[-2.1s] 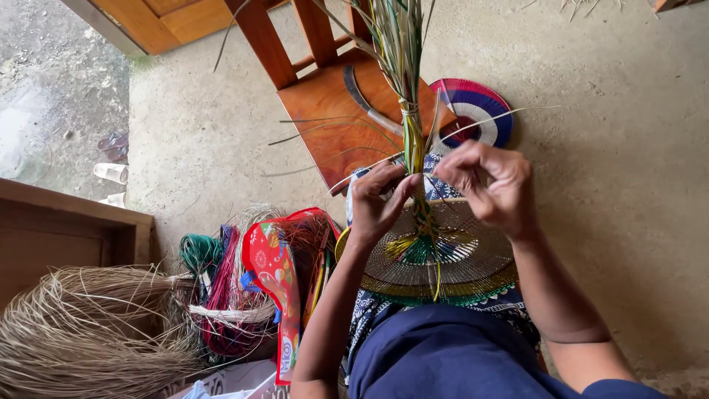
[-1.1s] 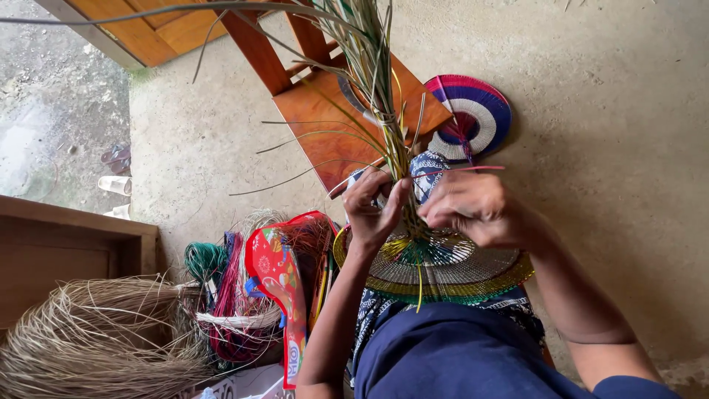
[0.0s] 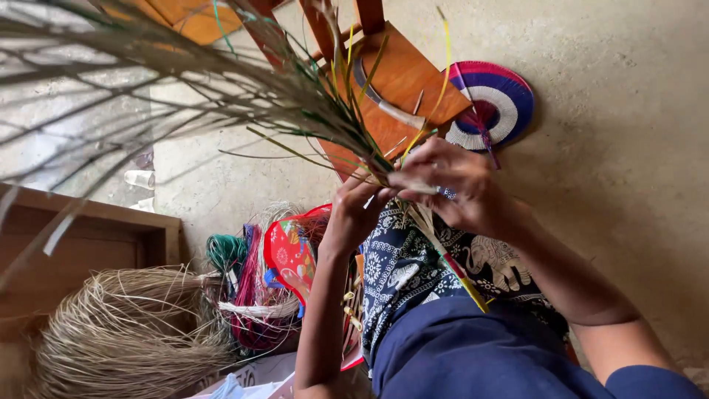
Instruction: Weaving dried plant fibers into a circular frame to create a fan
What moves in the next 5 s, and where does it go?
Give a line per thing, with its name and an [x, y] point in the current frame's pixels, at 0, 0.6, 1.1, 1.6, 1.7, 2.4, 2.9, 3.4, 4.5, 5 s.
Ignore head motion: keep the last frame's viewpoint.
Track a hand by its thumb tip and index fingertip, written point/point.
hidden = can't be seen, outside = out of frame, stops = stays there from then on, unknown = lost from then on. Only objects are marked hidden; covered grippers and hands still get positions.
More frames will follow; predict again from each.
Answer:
round woven fan with yellow-green rim and long fiber bundle handle: [427, 227] [416, 241] [418, 243] [427, 243] [428, 244] [395, 231] [429, 262] [435, 247] [429, 235] [432, 230]
left hand: [393, 188]/[393, 184] [378, 204]/[370, 207] [376, 208]/[370, 206] [383, 202]/[381, 196] [379, 199]/[376, 196] [348, 205]/[344, 199] [402, 215]/[394, 201] [408, 188]/[393, 193] [417, 184]/[412, 184] [413, 182]/[407, 184]
right hand: [404, 191]/[397, 180] [384, 209]/[384, 203] [383, 213]/[387, 214] [382, 201]/[380, 209] [380, 203]/[376, 214] [361, 214]/[362, 196] [396, 226]/[411, 225] [402, 199]/[415, 198] [436, 189]/[430, 191] [424, 169]/[437, 177]

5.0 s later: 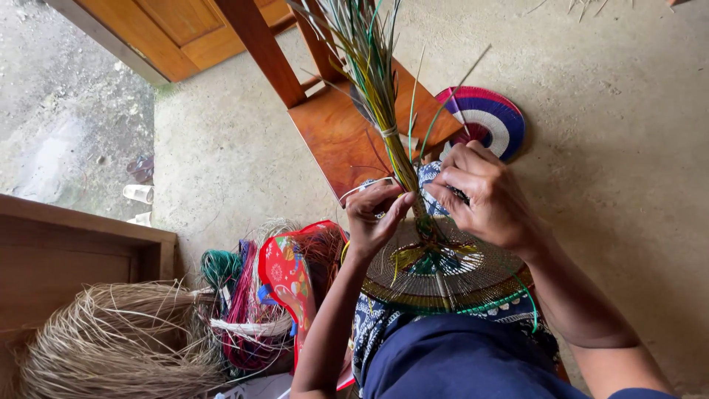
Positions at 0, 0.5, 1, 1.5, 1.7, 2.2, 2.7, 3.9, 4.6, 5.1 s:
round woven fan with yellow-green rim and long fiber bundle handle: [432, 242] [415, 235] [439, 245] [435, 251] [429, 249] [425, 259] [399, 215] [440, 292] [406, 269] [404, 275]
left hand: [414, 194]/[408, 197] [416, 191]/[412, 192] [433, 199]/[426, 188] [436, 193]/[427, 183] [428, 184]/[428, 176] [405, 200]/[402, 203] [386, 203]/[378, 216] [353, 209]/[346, 222] [361, 233]/[348, 242] [342, 251]/[334, 247]
right hand: [425, 182]/[437, 190] [413, 260]/[424, 265] [464, 204]/[461, 203] [566, 204]/[495, 188] [473, 201]/[467, 180] [462, 189]/[457, 174] [390, 260]/[389, 263] [366, 279]/[370, 267] [371, 222]/[358, 232] [370, 259]/[366, 239]

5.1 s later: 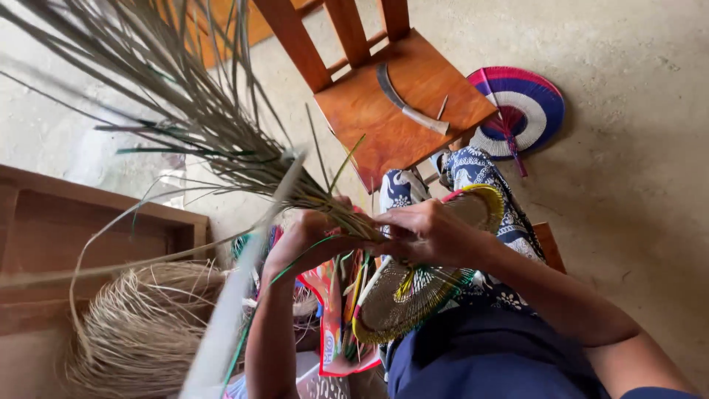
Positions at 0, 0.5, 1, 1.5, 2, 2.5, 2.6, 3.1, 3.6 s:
round woven fan with yellow-green rim and long fiber bundle handle: [419, 272] [437, 250] [439, 238] [441, 241] [439, 247] [438, 241] [435, 240] [434, 241] [444, 246]
left hand: [357, 245]/[349, 241] [405, 202]/[392, 201] [403, 189]/[402, 185] [409, 195]/[407, 185] [407, 191]/[398, 182] [414, 191]/[405, 187] [410, 189]/[402, 187] [417, 188]/[405, 181] [439, 192]/[425, 191]
right hand: [382, 256]/[379, 235] [408, 208]/[415, 203] [425, 162]/[420, 159] [420, 187]/[415, 191] [422, 215]/[411, 229] [428, 191]/[420, 193] [439, 197]/[430, 206] [429, 200]/[430, 204] [510, 186]/[478, 188]

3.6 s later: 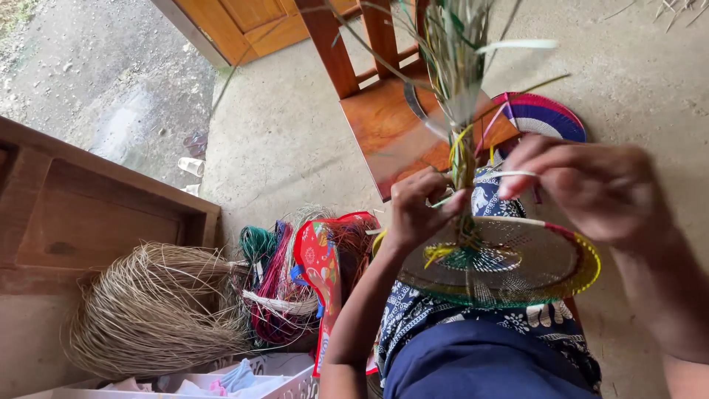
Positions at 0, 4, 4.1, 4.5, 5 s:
round woven fan with yellow-green rim and long fiber bundle handle: [470, 244] [441, 240] [439, 241] [443, 252] [456, 272]
left hand: [466, 193]/[451, 191] [394, 202]/[398, 201] [394, 201]/[397, 201] [396, 205]/[399, 207] [385, 203]/[388, 211]

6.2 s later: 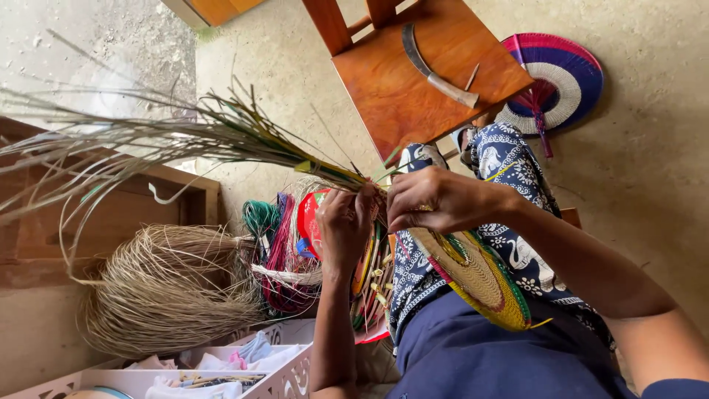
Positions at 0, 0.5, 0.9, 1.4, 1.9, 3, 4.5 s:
round woven fan with yellow-green rim and long fiber bundle handle: [454, 250] [456, 242] [445, 243] [474, 231] [478, 248] [468, 236] [457, 230]
left hand: [368, 187]/[370, 200] [371, 187]/[365, 199] [380, 206]/[381, 197] [427, 183]/[427, 177] [421, 176]/[417, 176] [420, 173]/[400, 194] [414, 189]/[412, 197]
right hand: [394, 219]/[385, 224] [373, 188]/[359, 196] [397, 215]/[401, 188] [442, 181]/[443, 143] [439, 234]/[441, 224] [451, 213]/[453, 217] unknown

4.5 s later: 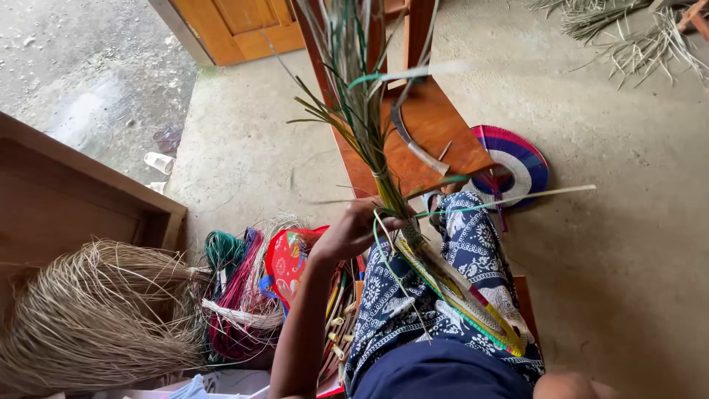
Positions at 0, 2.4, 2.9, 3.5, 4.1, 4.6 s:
round woven fan with yellow-green rim and long fiber bundle handle: [434, 266] [418, 258] [408, 259] [403, 261] [407, 268] [411, 271]
left hand: [401, 223]/[397, 231] [389, 202]/[386, 202] [382, 206]/[385, 203] [373, 206]/[376, 205] [378, 215]/[378, 219] [376, 232]/[367, 233]

